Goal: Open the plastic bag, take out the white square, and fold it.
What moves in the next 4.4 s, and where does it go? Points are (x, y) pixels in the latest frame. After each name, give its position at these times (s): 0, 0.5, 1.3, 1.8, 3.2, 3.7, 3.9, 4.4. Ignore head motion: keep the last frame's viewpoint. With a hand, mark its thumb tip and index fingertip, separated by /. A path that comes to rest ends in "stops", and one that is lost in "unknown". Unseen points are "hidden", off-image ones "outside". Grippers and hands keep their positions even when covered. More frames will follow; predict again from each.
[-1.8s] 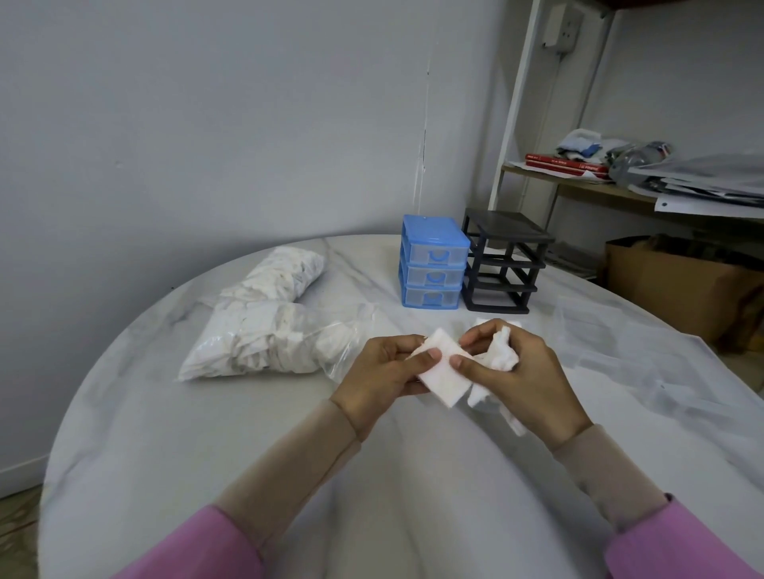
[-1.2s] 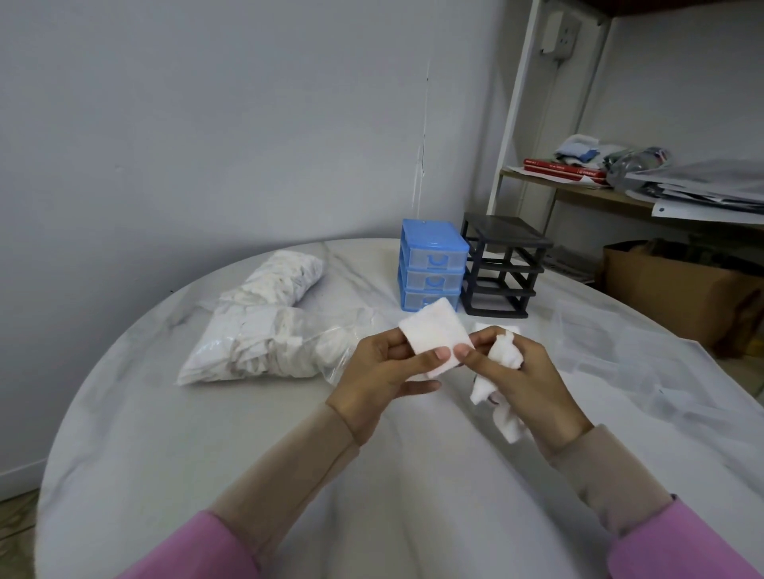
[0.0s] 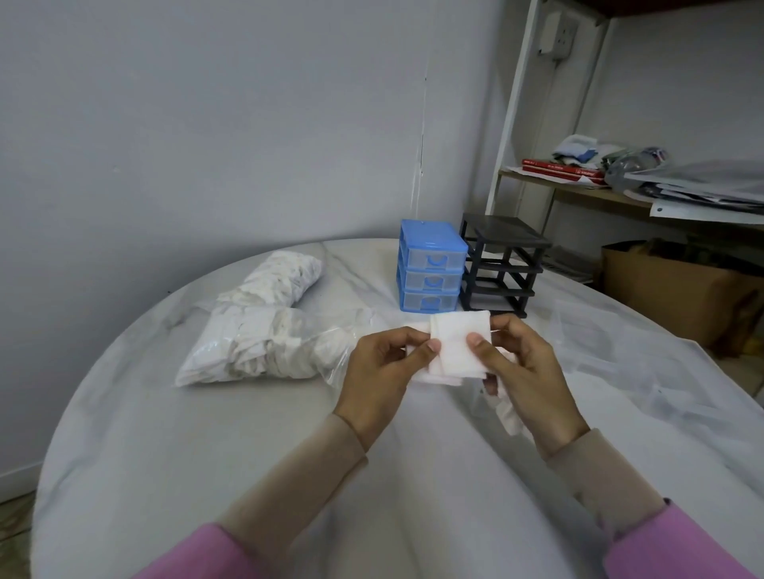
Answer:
stack of white cotton squares: (454, 347) (453, 343) (454, 352) (452, 354) (440, 348) (498, 323) (530, 349) (526, 379)
small crumpled bunch of white squares: (507, 404) (511, 385) (510, 397) (509, 400) (509, 407) (565, 380) (588, 385) (574, 373)
left hand: (437, 343)/(440, 348) (429, 339)/(440, 346) (431, 345)/(453, 334) (446, 355)/(449, 355) (430, 339)/(436, 321) (458, 339)/(461, 325) (451, 342)/(468, 334) (509, 372)/(525, 350)
right hand: (468, 333)/(468, 332) (481, 323)/(486, 328) (468, 336)/(478, 341) (467, 335)/(477, 323) (449, 348)/(464, 341) (522, 318)/(523, 309) (544, 327)/(535, 324) (517, 346)/(519, 348)

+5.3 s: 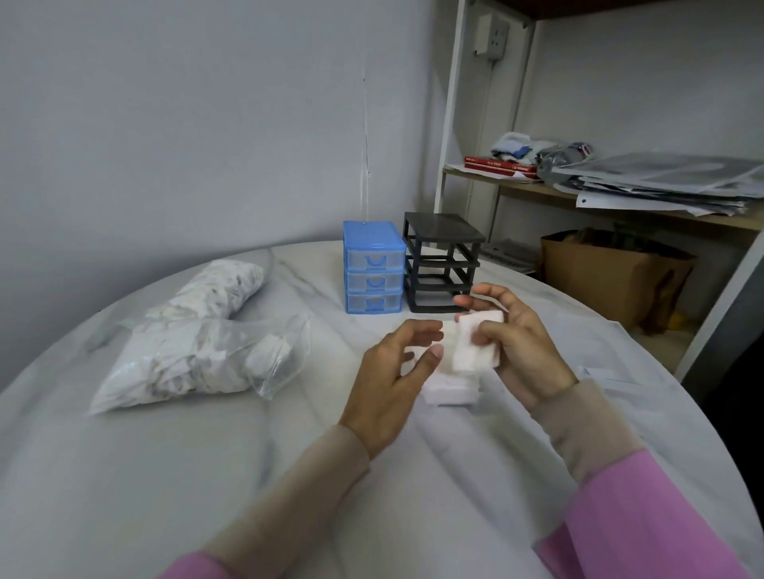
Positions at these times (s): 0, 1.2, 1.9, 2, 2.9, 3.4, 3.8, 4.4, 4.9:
small crumpled bunch of white squares: (475, 341) (413, 332) (418, 334) (432, 324) (422, 345) (423, 344) (429, 335) stops
single white cotton square: hidden hidden (411, 333) (401, 326) (375, 325) (375, 327) (385, 326) (448, 351) (457, 370)
left hand: (440, 341)/(446, 326) (424, 330)/(423, 314) (414, 333)/(412, 322) (398, 322)/(397, 320) (370, 323)/(364, 318) (370, 325)/(366, 321) (378, 328)/(372, 328) (386, 333)/(398, 327) (440, 367)/(452, 363)
right hand: (472, 335)/(467, 291) (415, 327)/(425, 317) (432, 323)/(431, 316) (449, 311)/(452, 302) (422, 329)/(424, 327) (438, 334)/(424, 320) (444, 304)/(436, 306) (462, 338)/(459, 312) (455, 343)/(457, 339)

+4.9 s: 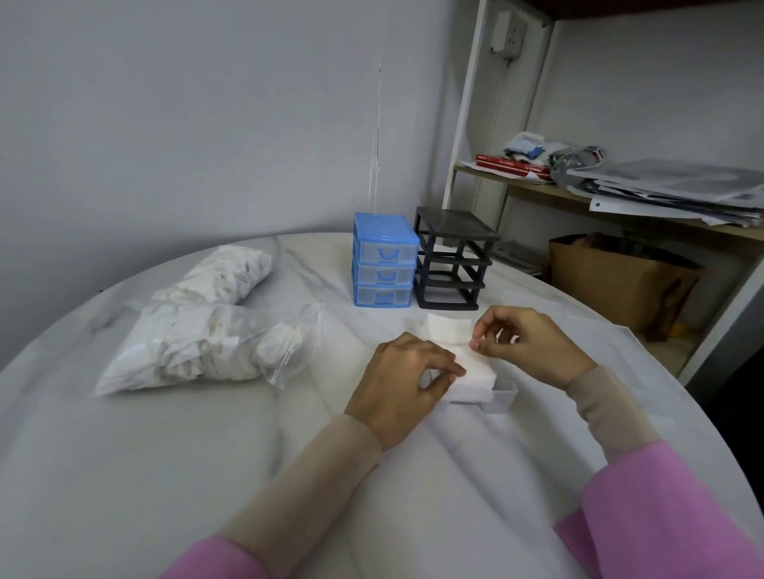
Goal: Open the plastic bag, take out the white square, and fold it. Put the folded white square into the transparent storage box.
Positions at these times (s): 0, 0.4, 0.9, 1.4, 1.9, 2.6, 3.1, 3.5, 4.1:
single white cotton square: (472, 368) (468, 377) (447, 359) hidden hidden hidden hidden hidden hidden
transparent storage box: (467, 374) (467, 374) (467, 374) (453, 355) (422, 341) (399, 323) stops
open clear plastic bag of white squares: (207, 346) (207, 346) (207, 346) (207, 346) (207, 346) (207, 346) (247, 354) (242, 352) (253, 361)
left hand: (454, 364)/(466, 360) (450, 362)/(461, 360) (420, 349)/(440, 339) (429, 363)/(440, 345) (413, 354)/(415, 349) (293, 292)/(318, 287) (215, 386)/(223, 291) (206, 358)/(227, 326) (249, 377)/(269, 301)
right hand: (468, 340)/(471, 337) (461, 366)/(462, 361) (457, 337)/(449, 340) (517, 352)/(502, 321) (501, 356)/(485, 349) (384, 357)/(361, 351) (295, 350)/(280, 322) (261, 378)/(249, 325) (267, 378)/(265, 340)

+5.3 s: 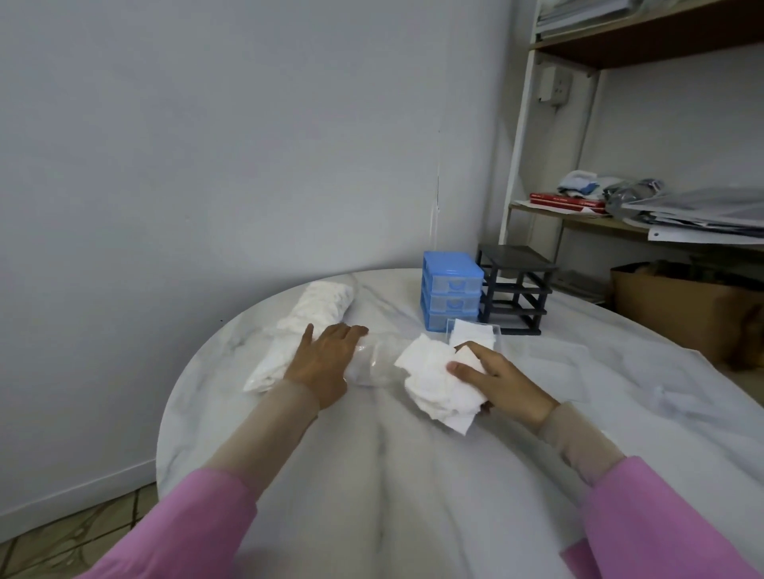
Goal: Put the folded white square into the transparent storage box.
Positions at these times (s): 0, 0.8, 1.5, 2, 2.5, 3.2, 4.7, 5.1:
large loose pile of white squares: (439, 382) (487, 432) (481, 422) stops
stack of white cotton squares: hidden (482, 400) (484, 369) (474, 358) (475, 352) (474, 359) (439, 344) (446, 350)
left hand: (334, 366)/(366, 314) (433, 382)/(465, 377) (467, 351)/(469, 345) (455, 359)/(452, 359) (455, 363)/(459, 354) (452, 357)/(471, 353) (433, 349)/(446, 338) (443, 363)/(456, 340)
right hand: (444, 363)/(445, 369) (486, 389)/(472, 386) (490, 353)/(490, 338) (492, 359)/(491, 354) (491, 345)/(495, 327) (475, 358)/(479, 339) (464, 388)/(468, 377) (489, 351)/(495, 338)

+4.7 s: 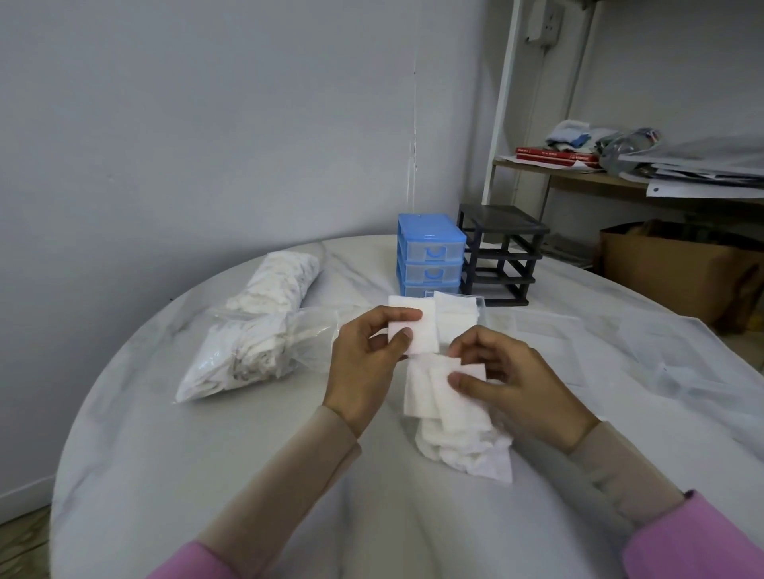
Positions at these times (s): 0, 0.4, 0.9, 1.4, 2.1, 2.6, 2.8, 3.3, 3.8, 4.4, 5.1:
stack of white cotton squares: (413, 325) (422, 332) (440, 340) (449, 346) (437, 343) (460, 353) (461, 353) (463, 354) (429, 336) (417, 337) (454, 355)
left hand: (407, 331)/(421, 317) (418, 347)/(433, 319) (438, 360)/(426, 298) (427, 342)/(451, 327) (421, 344)/(436, 340) (451, 371)/(456, 322) (454, 371)/(460, 319) (440, 344)/(460, 324) (412, 337)/(437, 338) (421, 347)/(437, 323) (428, 365)/(465, 321)
right hand: (443, 377)/(448, 364) (473, 333)/(481, 317) (475, 336)/(466, 327) (472, 337)/(463, 324) (475, 336)/(491, 324) (471, 338)/(467, 327) (472, 338)/(466, 326) (455, 353)/(458, 328) (446, 377)/(450, 365) (437, 389)/(445, 388) (461, 346)/(480, 317)

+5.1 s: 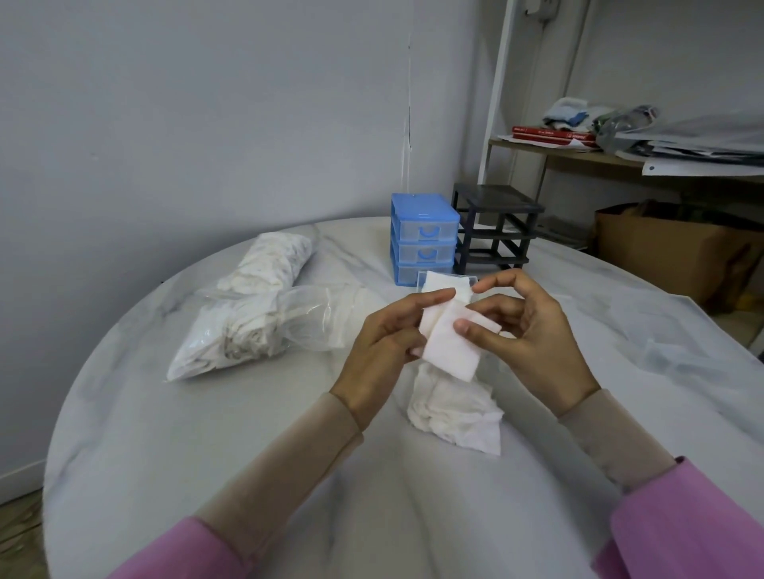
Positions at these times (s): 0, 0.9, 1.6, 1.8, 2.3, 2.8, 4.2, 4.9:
stack of white cotton squares: (445, 332) (446, 329) (427, 322) (423, 320) (420, 323) (437, 359) (429, 345) (424, 342)
left hand: (419, 342)/(456, 297) (427, 322)/(437, 291) (403, 316)/(438, 312) (399, 314)/(434, 298) (404, 325)/(432, 301) (447, 336)/(445, 345) (418, 309)/(440, 305) (422, 332)/(438, 301)
right hand: (452, 323)/(471, 293) (456, 315)/(473, 296) (436, 389)/(439, 370) (433, 399)/(437, 368) (444, 346)/(459, 344) (455, 322)/(471, 307) (456, 316)/(466, 314) (481, 301)/(488, 291)

